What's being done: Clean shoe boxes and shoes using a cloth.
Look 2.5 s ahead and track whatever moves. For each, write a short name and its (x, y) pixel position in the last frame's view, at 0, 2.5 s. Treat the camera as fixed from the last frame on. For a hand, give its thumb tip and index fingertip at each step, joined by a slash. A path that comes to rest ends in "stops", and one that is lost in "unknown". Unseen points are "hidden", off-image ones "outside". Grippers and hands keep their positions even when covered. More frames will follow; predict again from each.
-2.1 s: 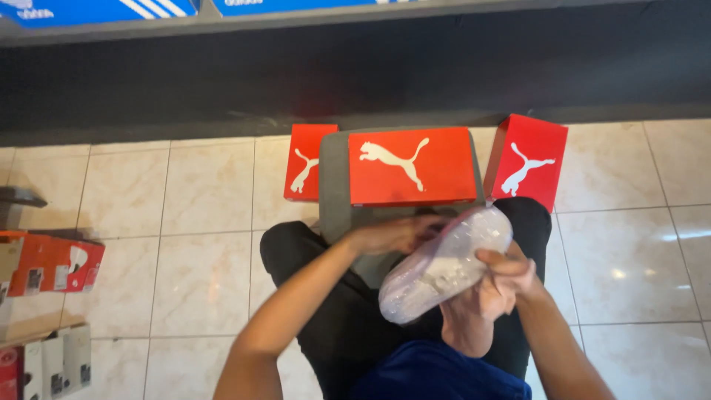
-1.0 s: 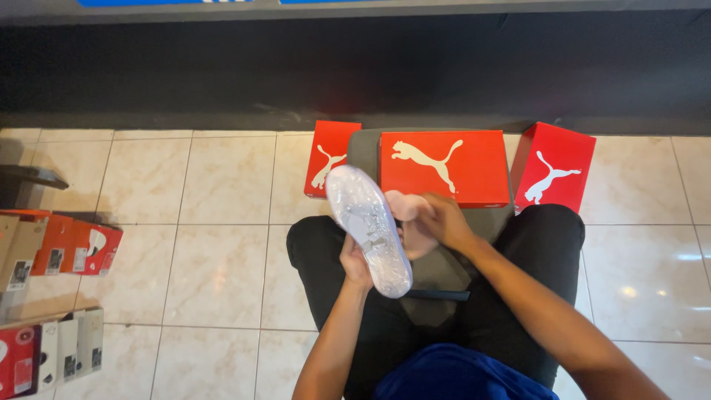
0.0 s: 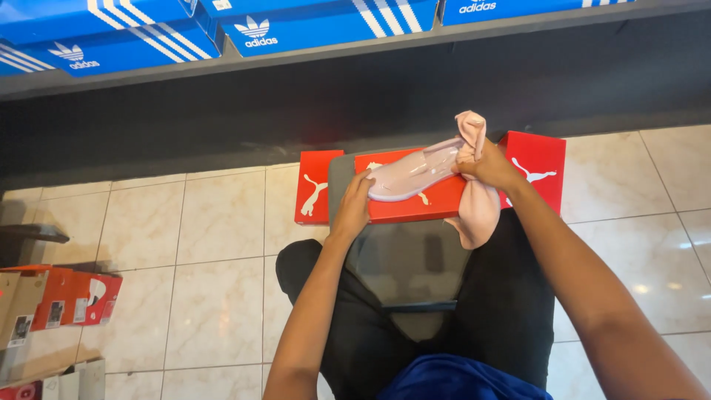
pink plastic-wrapped shoe: (416, 172) (502, 126)
red Puma shoe box: (420, 191) (449, 124)
left hand: (366, 201)/(373, 183) (442, 136)/(428, 60)
right hand: (455, 174)/(457, 146) (601, 100)/(591, 94)

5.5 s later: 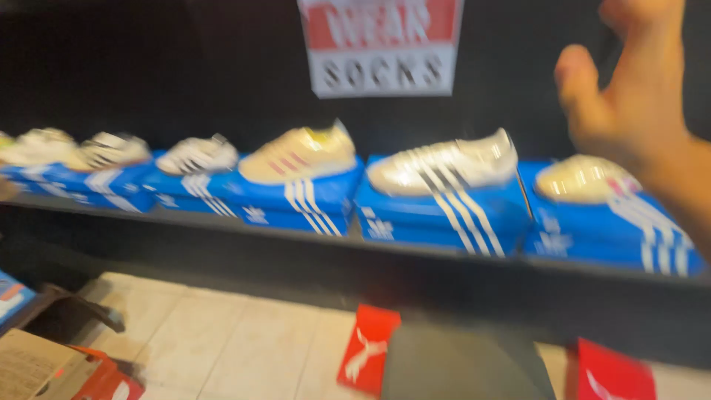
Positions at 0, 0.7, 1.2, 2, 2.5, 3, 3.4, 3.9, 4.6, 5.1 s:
peach cleaning cloth: hidden outside outside outside outside outside outside outside (426, 381) (517, 396)
red Puma shoe box: (613, 376) (613, 376) (613, 376) outside (664, 395) outside (656, 386) (463, 351) (470, 396) (456, 396)
left hand: (595, 344)/(590, 342) outside outside outside unknown
right hand: (557, 106)/(578, 69) outside outside outside outside outside outside outside outside/(418, 399) (527, 398)/(534, 368)

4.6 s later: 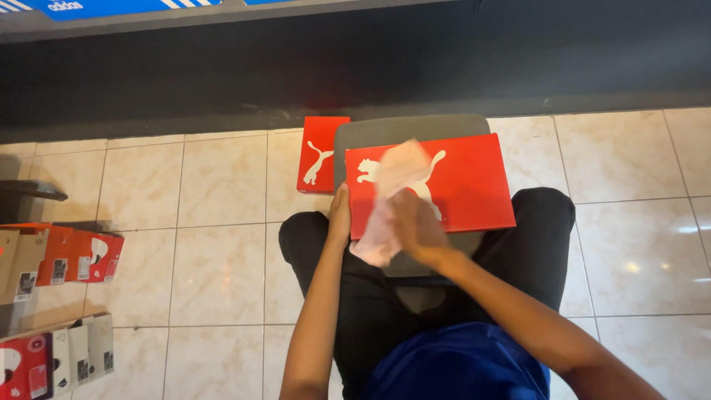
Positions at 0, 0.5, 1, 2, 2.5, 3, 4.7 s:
peach cleaning cloth: (391, 194) (469, 184) (352, 211) (409, 133) (431, 249) (379, 140) (399, 125)
red Puma shoe box: (431, 186) (419, 186) (433, 189) (408, 199) (407, 194) (408, 198) (405, 204)
left hand: (352, 187)/(354, 181) (348, 198)/(344, 189) (419, 276)/(408, 256) (373, 188)/(352, 164) (371, 188)/(351, 164) (343, 181)/(353, 163) (358, 188)/(350, 172)
right hand: (384, 228)/(386, 207) (479, 177)/(485, 151) (356, 207)/(343, 186) (425, 132)/(440, 133) (432, 235)/(443, 229) (384, 143)/(392, 109) (386, 153)/(386, 123)

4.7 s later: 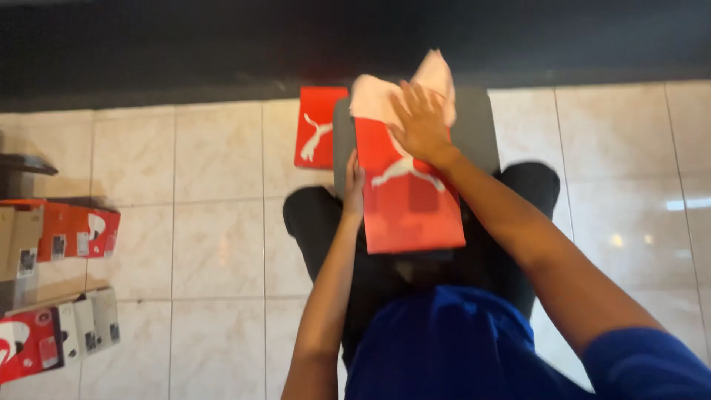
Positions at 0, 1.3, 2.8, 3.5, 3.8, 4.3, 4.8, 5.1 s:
peach cleaning cloth: (402, 98) (380, 130) (434, 207) (465, 119) (470, 191) (469, 145) (462, 128) (418, 130)
red Puma shoe box: (408, 178) (407, 179) (412, 176) (418, 164) (416, 167) (417, 170) (417, 172) (414, 166)
left hand: (360, 162)/(352, 146) (329, 185)/(351, 169) (341, 179)/(339, 163) (372, 206)/(342, 187) (352, 163)/(337, 141) (352, 166)/(337, 144) (352, 164)/(339, 144) (328, 158)/(331, 145)
right hand: (389, 126)/(390, 95) (352, 163)/(350, 125) (388, 248)/(388, 213) (465, 115)/(485, 114) (477, 181)/(503, 173) (471, 137)/(486, 153) (473, 128)/(499, 123) (387, 144)/(400, 113)

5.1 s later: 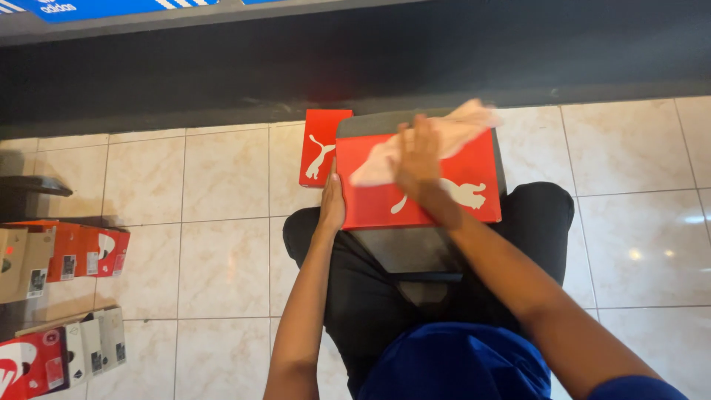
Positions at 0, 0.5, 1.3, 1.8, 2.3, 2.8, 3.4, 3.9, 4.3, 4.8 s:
peach cleaning cloth: (422, 144) (378, 213) (341, 185) (434, 118) (455, 210) (430, 100) (463, 201) (453, 185) (469, 233) (481, 190)
red Puma shoe box: (419, 180) (416, 179) (419, 179) (422, 179) (401, 184) (407, 189) stops
left hand: (332, 172)/(335, 159) (312, 168)/(330, 163) (306, 182)/(328, 165) (394, 254)/(383, 240) (365, 164)/(348, 149) (370, 168)/(360, 150) stops
right hand: (391, 158)/(403, 128) (410, 207)/(394, 205) (372, 213)/(357, 189) (447, 136)/(456, 124) (448, 207)/(454, 210) (427, 112)/(441, 91) (434, 204)/(451, 197) (439, 153)/(429, 165) (435, 176)/(443, 176) (448, 138)/(450, 159)

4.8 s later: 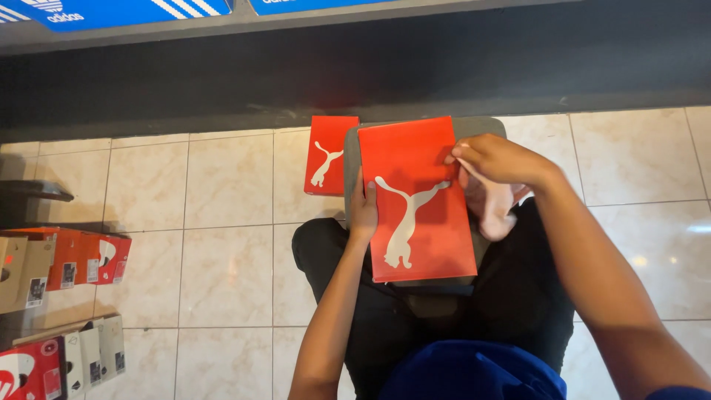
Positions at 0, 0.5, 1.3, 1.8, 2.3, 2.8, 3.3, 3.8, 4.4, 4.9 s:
peach cleaning cloth: (491, 200) (500, 201) (384, 186) (408, 286) (449, 268) (461, 226) (430, 180) (418, 154) (417, 141) (409, 156)
left hand: (379, 182)/(368, 163) (461, 230)/(445, 223) (355, 235)/(373, 229) (438, 347)/(431, 312) (367, 238)/(361, 222) (423, 246)/(416, 212) (410, 192)/(405, 158) (407, 163)/(403, 130) (401, 133)/(400, 106) (396, 144)/(396, 115)
right hand: (458, 147)/(459, 167) (541, 153)/(511, 138) (551, 171)/(538, 159) (460, 328)/(470, 324) (480, 228)/(481, 194) (422, 246)/(417, 211) (411, 189)/(408, 157) (409, 162)/(407, 128) (404, 131)/(405, 105) (418, 141)/(428, 109)

